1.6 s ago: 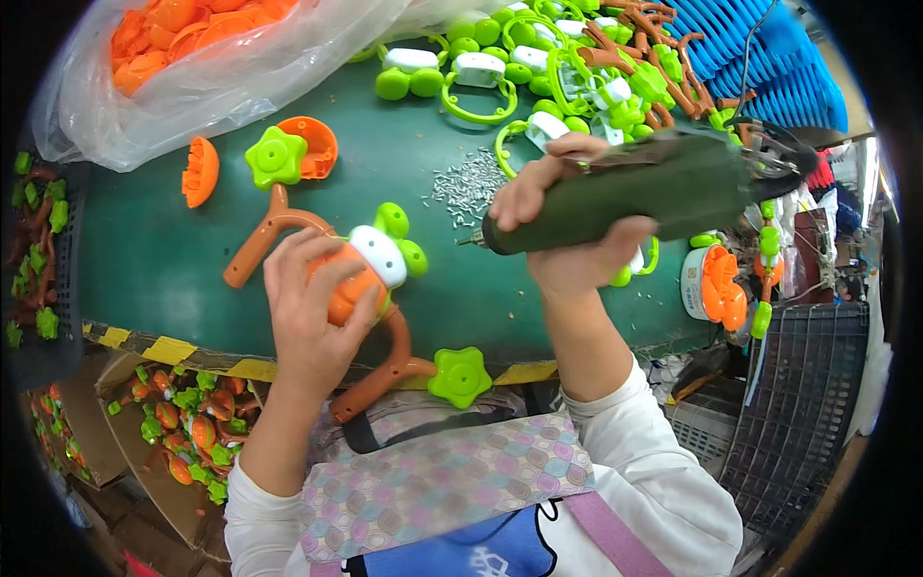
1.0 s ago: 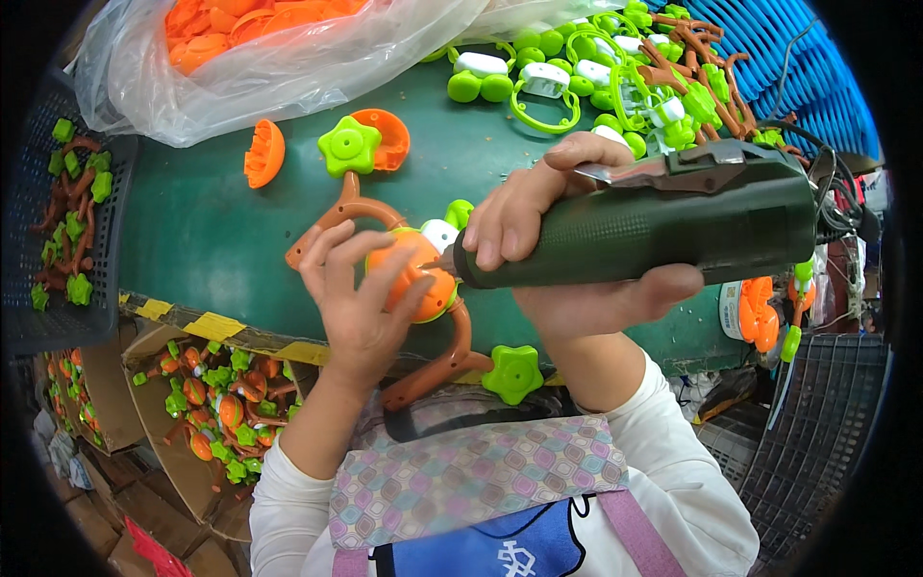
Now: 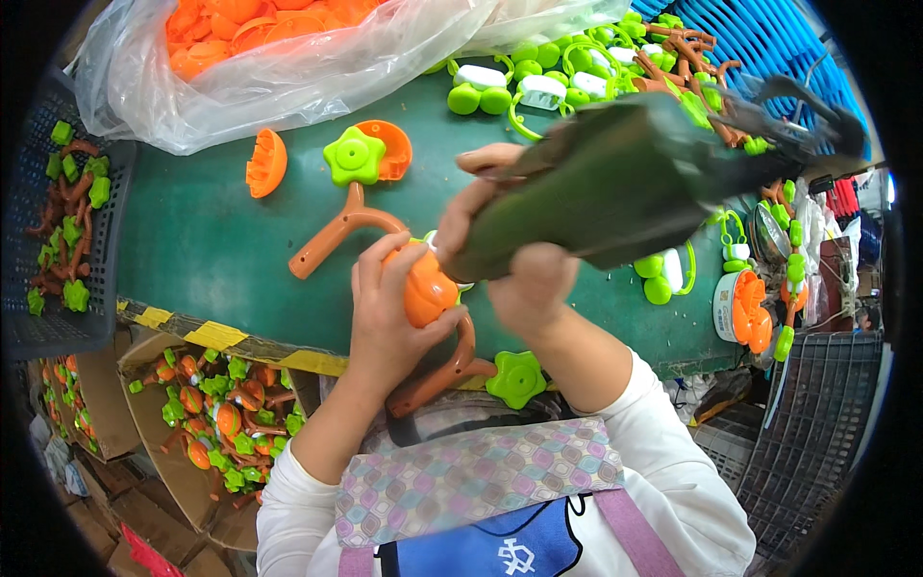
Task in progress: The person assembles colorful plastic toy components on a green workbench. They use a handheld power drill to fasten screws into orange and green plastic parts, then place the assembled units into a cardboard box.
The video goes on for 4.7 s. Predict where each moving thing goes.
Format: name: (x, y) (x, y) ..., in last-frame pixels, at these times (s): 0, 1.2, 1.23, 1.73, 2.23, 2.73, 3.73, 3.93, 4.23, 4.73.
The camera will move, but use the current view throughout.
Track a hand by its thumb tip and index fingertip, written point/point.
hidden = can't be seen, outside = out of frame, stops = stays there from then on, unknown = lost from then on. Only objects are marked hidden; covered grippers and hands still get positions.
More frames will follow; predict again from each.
dark green electric screwdriver: (591, 190) (678, 194) (677, 192) (689, 222) stops
brown branch with green flower: hidden hidden hidden hidden (182, 214) (240, 232) (317, 310) (330, 297) (334, 293) (325, 294)
brown branch with green flower: hidden hidden hidden hidden (145, 205) (193, 202) stops
green ring with white face piece: (542, 101) (542, 101) (542, 101) (542, 101) (542, 101) (549, 88) (422, 248) (423, 255) (419, 245) (415, 251)
brown branch with green flower: hidden hidden hidden hidden hidden hidden hidden hidden (681, 93) (658, 74)
left hand: (450, 307)/(425, 247) (116, 258)/(91, 256) (111, 253)/(87, 253) (85, 261)/(79, 255) (177, 237)/(170, 234) (218, 268)/(211, 245) (374, 290)/(366, 267) (375, 282)/(365, 255) (401, 321)/(415, 295) (402, 321)/(405, 308)
right hand: (563, 263)/(472, 144) (682, 186)/(722, 183) (680, 186)/(723, 180) (507, 161)/(503, 124) (533, 157)/(544, 145) (555, 129)/(560, 118) (428, 310)/(424, 290) (440, 320)/(428, 311) (439, 291)/(436, 272) (638, 81)/(650, 77)

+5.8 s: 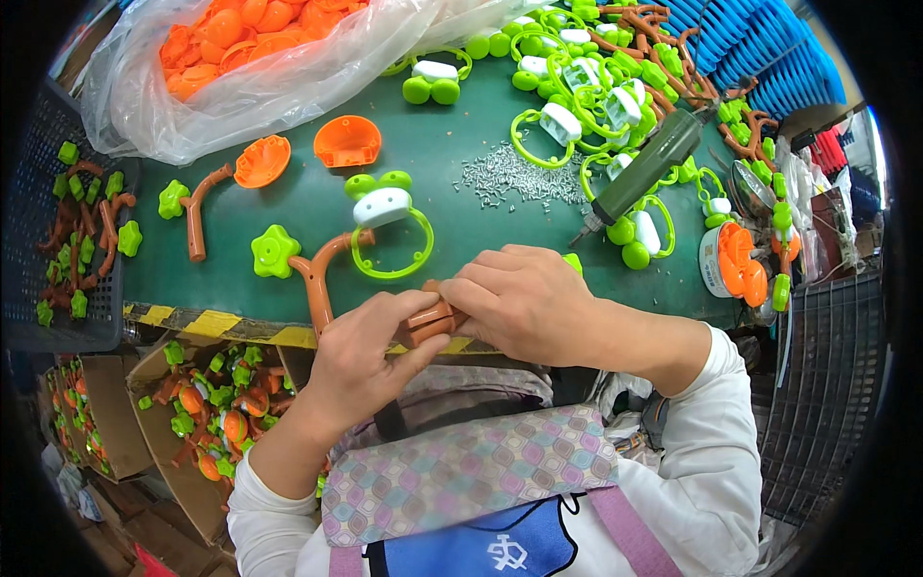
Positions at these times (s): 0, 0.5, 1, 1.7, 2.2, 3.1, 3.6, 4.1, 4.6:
brown branch with green flower: (313, 271) (313, 271) (313, 271) (289, 275) (278, 255) stops
green ring with white face piece: (387, 224) (387, 224) (376, 227) (381, 245) (391, 259) (397, 306) (397, 306) (397, 306) (383, 251)
brown branch with green flower: (440, 314) (491, 279) (491, 266) (467, 252) (470, 254) (459, 244) stops
smooth orange dome shell: hidden hidden hidden hidden hidden (298, 3) (313, 10) (327, 185) (386, 317)
left hand: (442, 339)/(431, 294) (434, 289)/(428, 271) (393, 289)/(388, 274) (391, 309)/(388, 296) (377, 246)/(370, 223) (281, 56)/(280, 46) (321, 17)/(297, 1) (378, 230)/(274, 131) (361, 314)/(361, 296)
right hand: (455, 326)/(461, 302) (452, 298)/(460, 271) (449, 280)/(456, 258) (425, 257)/(444, 245) (436, 263)/(426, 230) (437, 246)/(422, 212) (421, 248)/(402, 214) (358, 239)/(347, 210) (422, 333)/(420, 328)

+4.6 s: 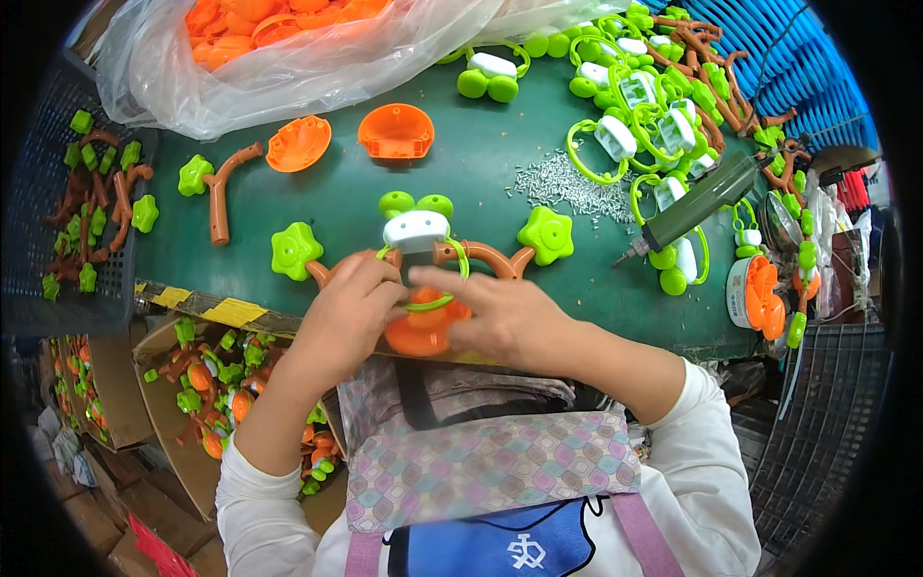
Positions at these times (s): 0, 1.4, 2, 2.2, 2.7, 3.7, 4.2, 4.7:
brown branch with green flower: (320, 274) (288, 273) (279, 265) (277, 274) (277, 262) (348, 209) (356, 205) (384, 198)
green ring with white face piece: (420, 248) (389, 257) (385, 251) (380, 245) (413, 213) (433, 206) (427, 207) (444, 236)
brown branch with green flower: (509, 268) (479, 318) (454, 297) (447, 281) (461, 319) (485, 324) (484, 326) (498, 335)
smooth orange dome shell: (425, 323) (391, 290) (373, 281) (368, 271) hidden hidden hidden hidden
orange half shell with screw holes: (395, 131) (395, 131) (401, 133) (355, 146) (388, 267) (417, 260) (416, 256) (434, 260)
left hand: (398, 317)/(401, 300) (385, 307)/(370, 252) (354, 298)/(355, 253) (355, 288)/(359, 245) (383, 295)/(377, 241) (404, 237)/(407, 222) (408, 233)/(407, 216) (424, 242)/(424, 225)
right hand: (462, 343)/(460, 338) (364, 263)/(369, 230) (406, 120)/(399, 90) (397, 158)/(357, 124) (422, 315)/(369, 267) (450, 287)/(405, 232) (445, 284)/(409, 225) (553, 223)/(554, 214)

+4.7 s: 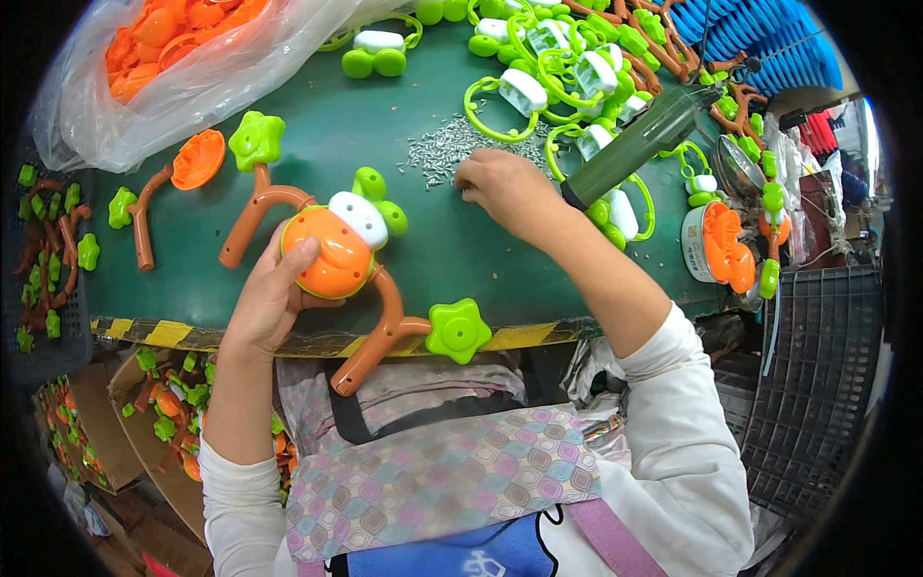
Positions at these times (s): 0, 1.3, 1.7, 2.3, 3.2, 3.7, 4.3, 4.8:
dark green electric screwdriver: (632, 149) (632, 157) (636, 163) (521, 261) (614, 119) (567, 107) (521, 107) (484, 96)
brown branch with green flower: (261, 198) (276, 197) (282, 191) (288, 188) (261, 171) (274, 185) stops
green ring with white face piece: (353, 225) (371, 236) (375, 234) (374, 218) (353, 218) (365, 213) (361, 207) (359, 204)
left hand: (309, 235)/(321, 217) (328, 251)/(335, 224) (333, 243)/(336, 223) (348, 237)/(350, 224) (313, 232)/(310, 208) (335, 244)/(331, 213) (355, 229)/(352, 214) (331, 236)/(327, 222)
right hand: (465, 194)/(466, 184) (671, 142)/(673, 137) (687, 155)/(599, 98) (444, 360)/(378, 255) (732, 161)/(612, 26) (644, 133)/(524, 53) (698, 157)/(497, 3) (587, 170)/(385, 64)

